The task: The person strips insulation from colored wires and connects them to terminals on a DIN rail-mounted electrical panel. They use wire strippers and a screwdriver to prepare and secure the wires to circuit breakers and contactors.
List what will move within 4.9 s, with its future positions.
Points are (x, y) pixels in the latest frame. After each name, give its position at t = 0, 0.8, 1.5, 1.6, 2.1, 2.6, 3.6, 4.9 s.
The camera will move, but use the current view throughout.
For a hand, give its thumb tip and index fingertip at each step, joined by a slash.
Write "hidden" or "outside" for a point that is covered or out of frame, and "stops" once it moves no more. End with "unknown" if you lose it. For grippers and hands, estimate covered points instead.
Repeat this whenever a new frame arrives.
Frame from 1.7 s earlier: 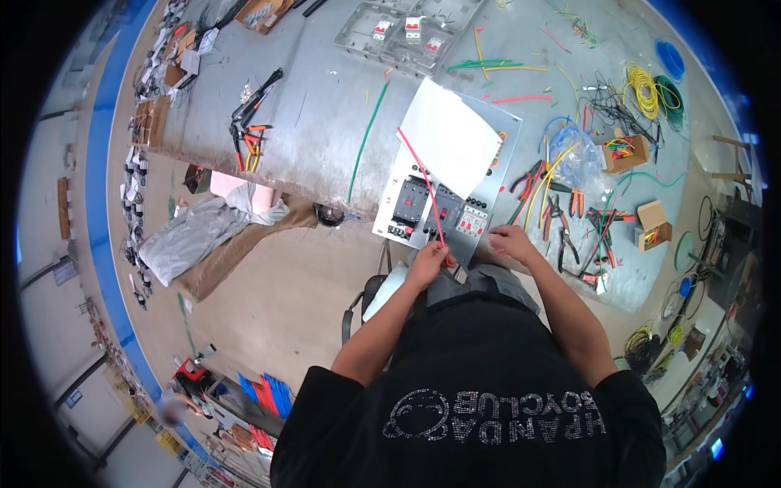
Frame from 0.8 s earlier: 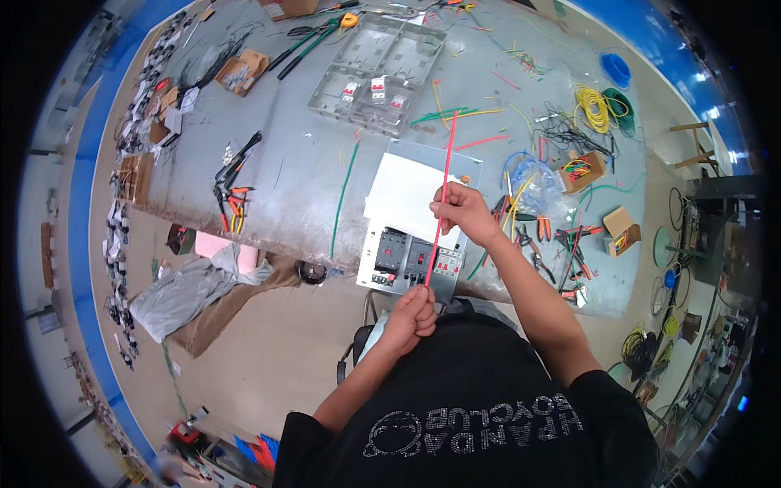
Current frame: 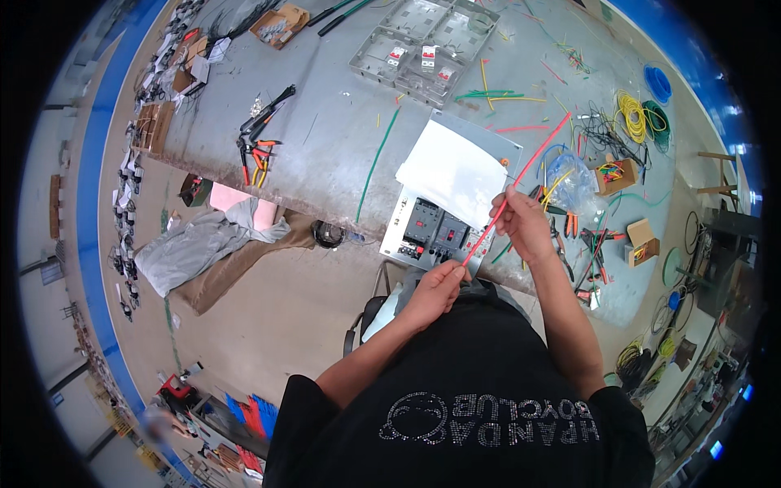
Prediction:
long red wire: (512, 187) (512, 203) (485, 185) (485, 186) (480, 181) (375, 159) (369, 155) (369, 155)
long yellow wire: (555, 200) (555, 200) (555, 200) (555, 200) (555, 200) (540, 205) (566, 208) (532, 208)
left hand: (461, 269)/(467, 280) (443, 276)/(452, 283) (422, 270)/(430, 279) (421, 269)/(432, 278) (420, 265)/(430, 275) (353, 227)/(345, 217) (518, 250)/(520, 255) (491, 248)/(492, 263)
right hand: (510, 188)/(495, 203) (547, 159)/(529, 162) (482, 181)/(484, 173) (483, 181)/(484, 171) (463, 201)/(458, 193) (517, 248)/(518, 251) (547, 220)/(545, 211) (505, 214)/(506, 211)

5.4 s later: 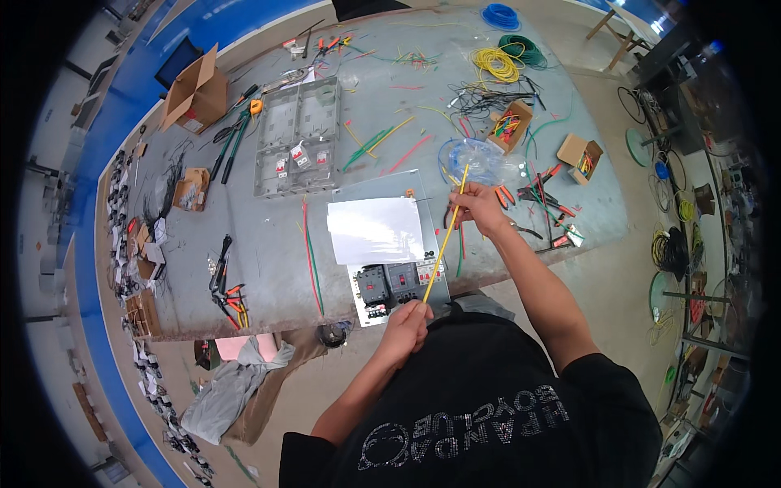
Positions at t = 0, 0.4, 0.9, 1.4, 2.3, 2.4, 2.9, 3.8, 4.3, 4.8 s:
long yellow wire: (448, 234) (445, 242) (446, 243) (420, 216) (424, 219) (421, 219) (406, 212) (398, 217) (343, 217) (315, 253)
left hand: (423, 305)/(429, 316) (419, 316)/(423, 328) (416, 319)/(422, 329) (405, 294)/(417, 303) (401, 300)/(413, 304) (395, 307)/(406, 309) (388, 307)/(398, 310) (376, 313)/(380, 331) (342, 306)/(348, 310) (337, 332)/(331, 329)
right hand: (452, 196)/(455, 197) (455, 183)/(459, 189) (459, 175)/(458, 180) (410, 243)/(410, 238) (410, 244)/(412, 243) (408, 247)/(409, 244) (391, 273)/(395, 270) (383, 267)/(387, 263) (359, 264)/(360, 260) (471, 256)/(479, 256)

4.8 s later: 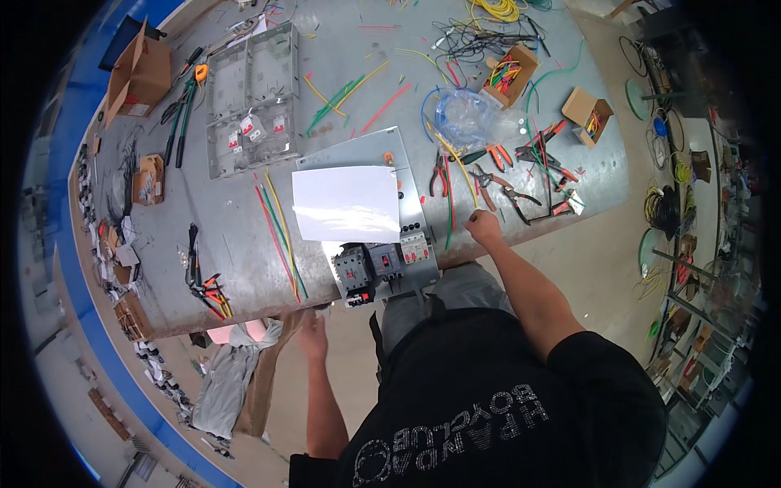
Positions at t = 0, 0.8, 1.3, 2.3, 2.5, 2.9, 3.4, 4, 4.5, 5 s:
short red wire: (449, 195) (458, 196) (467, 199) (442, 262) (433, 281) (422, 283) (423, 318) (443, 301) (469, 241) (450, 216)
left hand: (321, 317)/(314, 313) (428, 274)/(427, 270) (445, 257)/(446, 275) (421, 296)/(445, 304) (416, 316)/(442, 320) (418, 321)/(444, 321) (412, 306)/(440, 322) (428, 298)/(445, 319) (451, 276)/(458, 284) (450, 270)/(445, 264)
right hand: (462, 223)/(470, 222) (452, 229)/(451, 227) (441, 227)/(444, 225) (436, 253)/(418, 241) (429, 276)/(417, 261) (421, 265)/(415, 264) (447, 229)/(432, 248) (463, 223)/(451, 219) (478, 210)/(470, 208) (453, 214)/(455, 215)

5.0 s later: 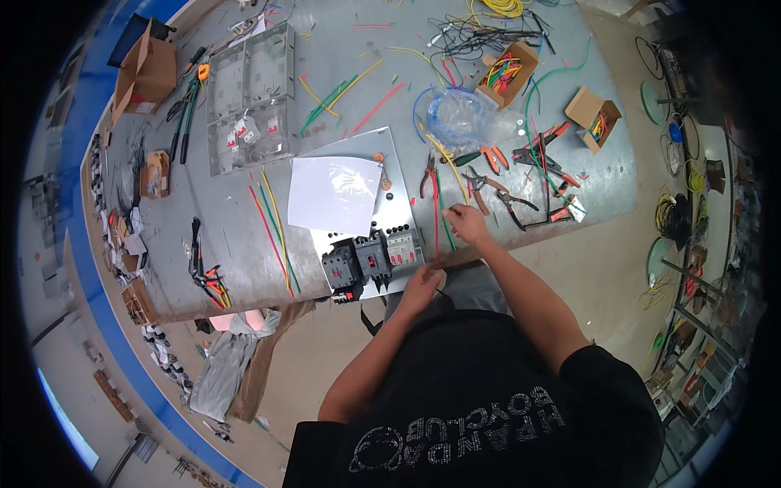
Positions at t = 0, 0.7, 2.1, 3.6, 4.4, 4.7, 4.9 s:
short green wire: (445, 220) (446, 206) (427, 261) (430, 225) (443, 241) stops
short yellow wire: (454, 167) (454, 167) (454, 167) (452, 169) (439, 204) (428, 207) (429, 231)
left hand: (437, 273)/(433, 266) (435, 273)/(435, 270) (406, 311)/(400, 335) (429, 268)/(418, 259) (436, 256)/(441, 265) (421, 277)/(428, 286) (415, 294)/(422, 306)
right hand: (442, 216)/(446, 217) (453, 230)/(459, 226) (415, 275)/(417, 270) (464, 200)/(470, 196) (431, 242)/(434, 238) (414, 266)/(418, 257) (416, 255)/(420, 250)

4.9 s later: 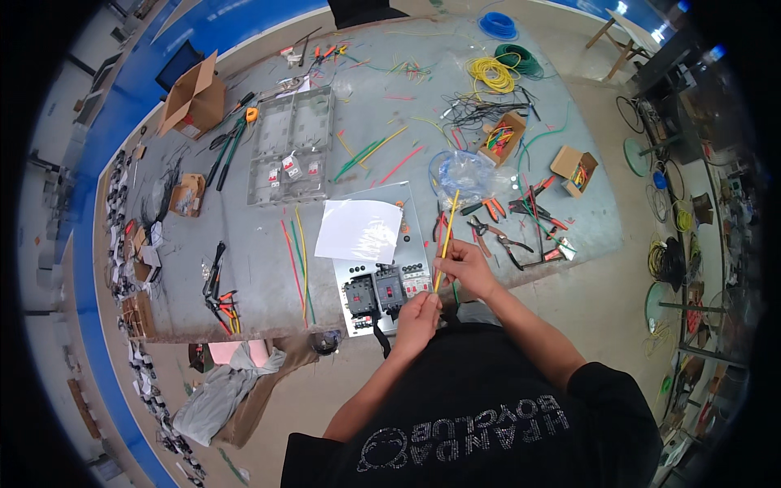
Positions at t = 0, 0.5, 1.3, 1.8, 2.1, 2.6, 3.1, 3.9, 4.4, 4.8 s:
short yellow wire: (447, 242) (441, 277) (461, 288) (468, 278) (488, 263) (442, 268) (427, 264) (459, 263) stops
left hand: (435, 295)/(440, 307) (419, 328)/(423, 339) (430, 333)/(440, 337) (452, 323)/(460, 328) (473, 309)/(477, 312) (466, 299)/(447, 295) (454, 280)/(440, 283) (485, 85)/(481, 79) (486, 96)/(482, 94) (486, 89)/(480, 86)
right hand: (437, 261)/(439, 258) (452, 232)/(452, 238) (479, 245)/(476, 247) (480, 236)/(477, 238) (491, 231)/(491, 238) (547, 291)/(549, 294) (562, 272)/(561, 276) (531, 191)/(535, 184) stops

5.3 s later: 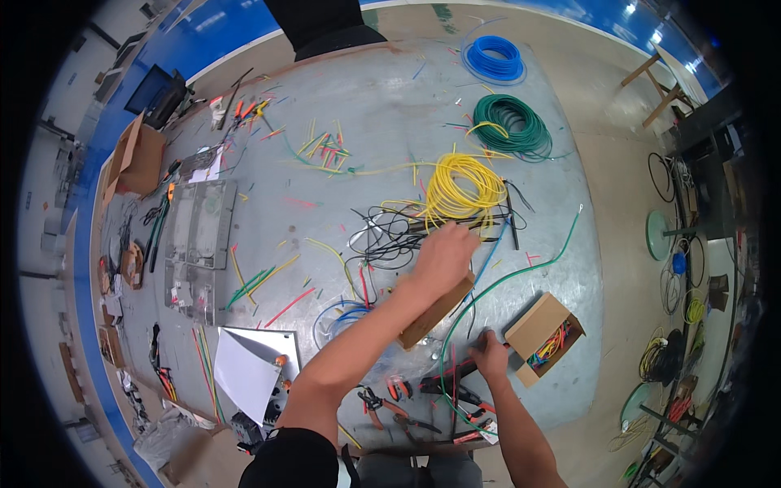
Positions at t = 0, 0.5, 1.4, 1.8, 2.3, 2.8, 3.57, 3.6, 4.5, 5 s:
coil of yellow wire: (465, 190) (463, 224) (464, 356) (397, 467) (343, 369) (349, 336) (393, 270) (394, 269) (419, 249) (357, 299)
white paper sheet: (245, 373) (245, 373) (245, 373) (245, 373) (245, 373) (245, 373) (225, 330) (231, 328) (277, 313) (277, 313)
left hand: (465, 248)/(468, 241) (444, 357)/(456, 345) (246, 434)/(268, 435) (195, 443)/(207, 442) (260, 433)/(273, 434) (265, 424)/(279, 432) (240, 336)/(241, 338) (246, 330)/(247, 331) (252, 382)/(260, 381) (256, 405)/(261, 402)
right hand: (470, 351)/(483, 341) (515, 290)/(488, 296) (419, 447)/(424, 435) (298, 484)/(308, 480) (356, 469)/(366, 466) (329, 469)/(344, 466) (350, 459)/(359, 459) (350, 460)/(359, 459) (323, 440)/(333, 440) (303, 440)/(315, 440)

